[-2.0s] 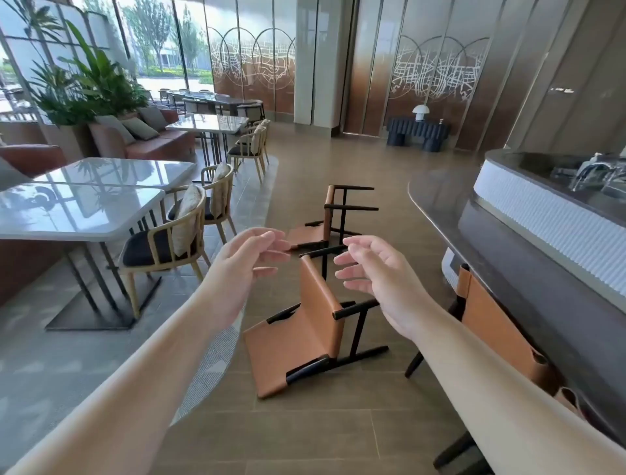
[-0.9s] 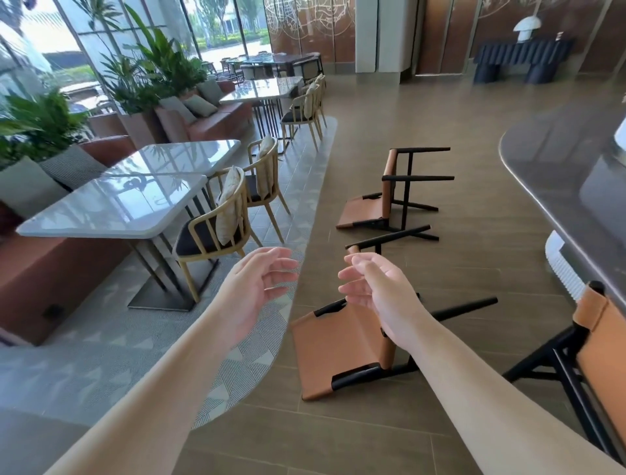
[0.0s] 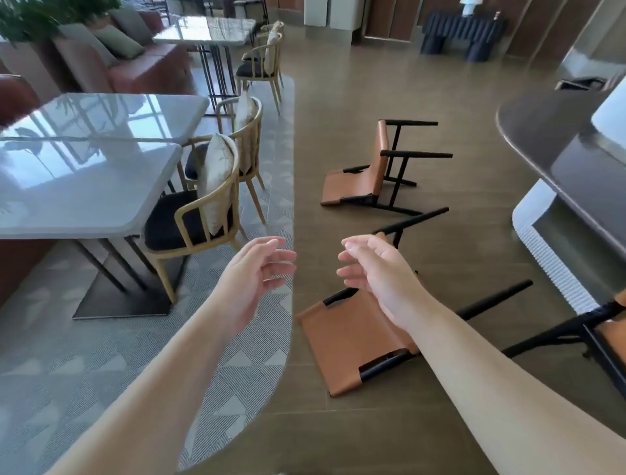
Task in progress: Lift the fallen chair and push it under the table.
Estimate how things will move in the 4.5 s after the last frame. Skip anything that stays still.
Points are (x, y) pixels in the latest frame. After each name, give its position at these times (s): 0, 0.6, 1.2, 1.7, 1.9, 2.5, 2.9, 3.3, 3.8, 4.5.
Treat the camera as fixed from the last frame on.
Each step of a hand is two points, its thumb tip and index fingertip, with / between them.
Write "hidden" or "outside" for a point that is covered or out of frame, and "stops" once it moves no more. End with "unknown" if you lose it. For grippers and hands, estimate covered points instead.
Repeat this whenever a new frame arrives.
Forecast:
left hand: (274, 242)/(286, 242) (286, 198)/(294, 201) (350, 179)/(356, 183) (353, 181)/(359, 188) (351, 199)/(355, 204) (345, 285)/(346, 287) (338, 317)/(337, 318) (322, 339)/(331, 332) (310, 339)/(328, 337) (310, 336)/(327, 337)
right hand: (350, 243)/(341, 245) (365, 213)/(360, 212) (403, 201)/(399, 200) (371, 202)/(370, 205) (362, 217)/(362, 219) (351, 302)/(353, 304) (342, 334)/(345, 334) (323, 361)/(339, 350) (321, 372)/(334, 350) (321, 369)/(332, 349)

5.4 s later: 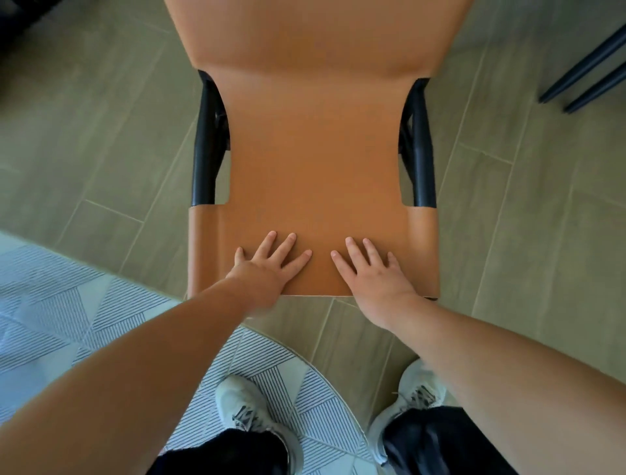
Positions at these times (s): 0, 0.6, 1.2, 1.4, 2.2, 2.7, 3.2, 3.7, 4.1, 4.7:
orange leather chair with black legs: (313, 78) outside outside outside outside outside outside outside outside outside
left hand: (266, 290)/(307, 247) (225, 69)/(299, 10) outside outside outside outside outside outside outside outside
right hand: (362, 291)/(335, 248) (456, 51)/(378, 8) outside outside outside outside outside outside outside outside

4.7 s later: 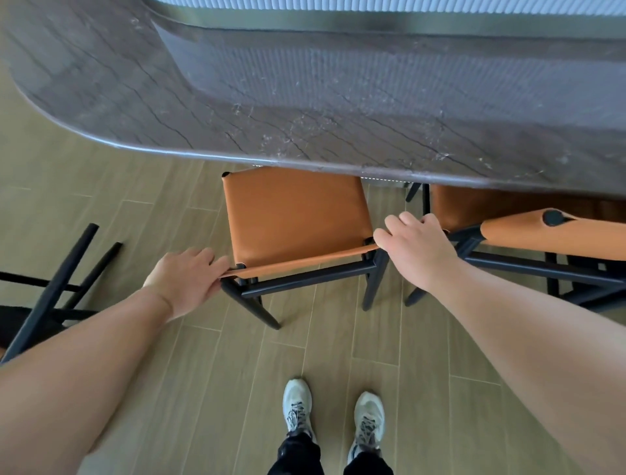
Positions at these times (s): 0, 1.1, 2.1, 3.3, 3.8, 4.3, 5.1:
orange leather chair with black legs: (305, 247) (345, 227) (326, 195) (344, 193) (324, 192) (342, 189) (342, 189)
left hand: (215, 285)/(213, 272) (249, 220)/(262, 216) (253, 183)/(254, 181) (252, 190)/(257, 185) (278, 185)/(284, 179) (105, 199)/(146, 179) outside
right hand: (407, 243)/(395, 244) (464, 268)/(447, 257) (448, 222)/(437, 204) (442, 208)/(436, 200) (357, 209)/(365, 182) (244, 187)/(240, 182) (152, 377)/(147, 360)

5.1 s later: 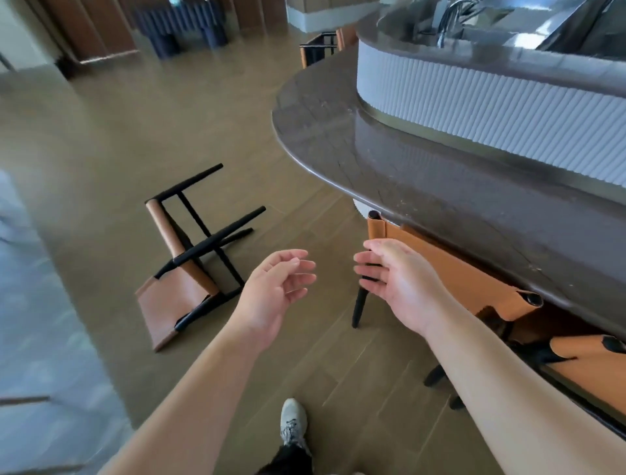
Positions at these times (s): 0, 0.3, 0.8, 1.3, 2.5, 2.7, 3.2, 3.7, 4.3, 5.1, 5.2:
left hand: (294, 263)/(309, 257) (174, 304)/(186, 292) outside outside outside outside outside outside (27, 173)/(33, 174) (136, 267)/(148, 267) (146, 272)/(157, 272)
right hand: (370, 244)/(363, 243) (262, 273)/(254, 271) (30, 321)/(25, 323) outside outside outside outside outside (16, 189)/(17, 186) (140, 315)/(150, 308) (145, 330)/(155, 322)

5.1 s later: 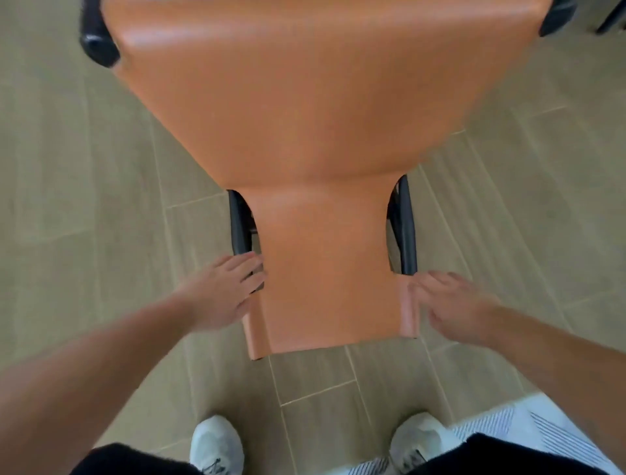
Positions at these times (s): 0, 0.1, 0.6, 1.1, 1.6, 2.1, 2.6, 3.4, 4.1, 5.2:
orange leather chair with black legs: (318, 184) (318, 184) (318, 184) (318, 184) (318, 184) (318, 184) (319, 184) (317, 178) (310, 6) outside
left hand: (253, 300)/(262, 274) (250, 300)/(263, 275) (259, 325)/(281, 303) (245, 357)/(285, 336) (259, 368)/(289, 339) (274, 361)/(294, 326) (280, 358)/(309, 322) (271, 348)/(305, 323) (216, 297)/(298, 243) outside
right hand: (432, 310)/(410, 287) (437, 322)/(415, 299) (425, 321)/(389, 303) (421, 331)/(381, 311) (421, 350)/(381, 322) (393, 345)/(369, 316) (381, 335)/(358, 315) (376, 337)/(352, 314) (456, 270)/(384, 228) outside

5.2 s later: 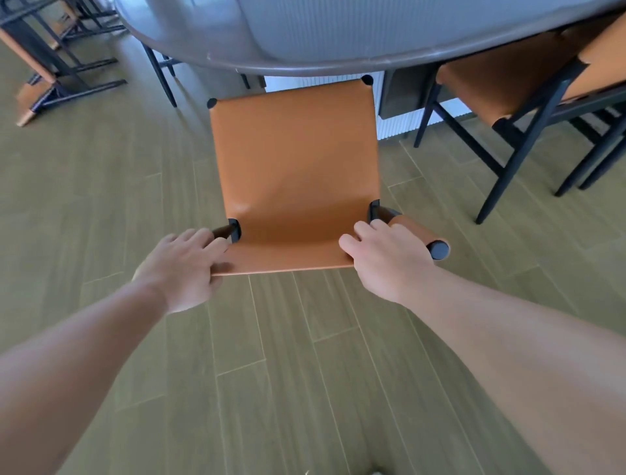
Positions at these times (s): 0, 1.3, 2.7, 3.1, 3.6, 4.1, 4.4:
orange leather chair with black legs: (303, 208) (284, 135) (323, 115) (351, 110) (403, 103) (419, 101) (436, 99)
left hand: (208, 279)/(213, 257) (223, 118)/(220, 114) (263, 82)/(279, 82) (305, 74)/(321, 75) (380, 57)/(399, 58) (373, 95)/(397, 80) (393, 81)/(415, 72)
right hand: (368, 256)/(355, 249) (340, 111)/(334, 104) (410, 62)/(398, 49) (444, 54)/(436, 44) (511, 42)/(503, 35) (533, 46)/(519, 40) (552, 50)/(544, 35)

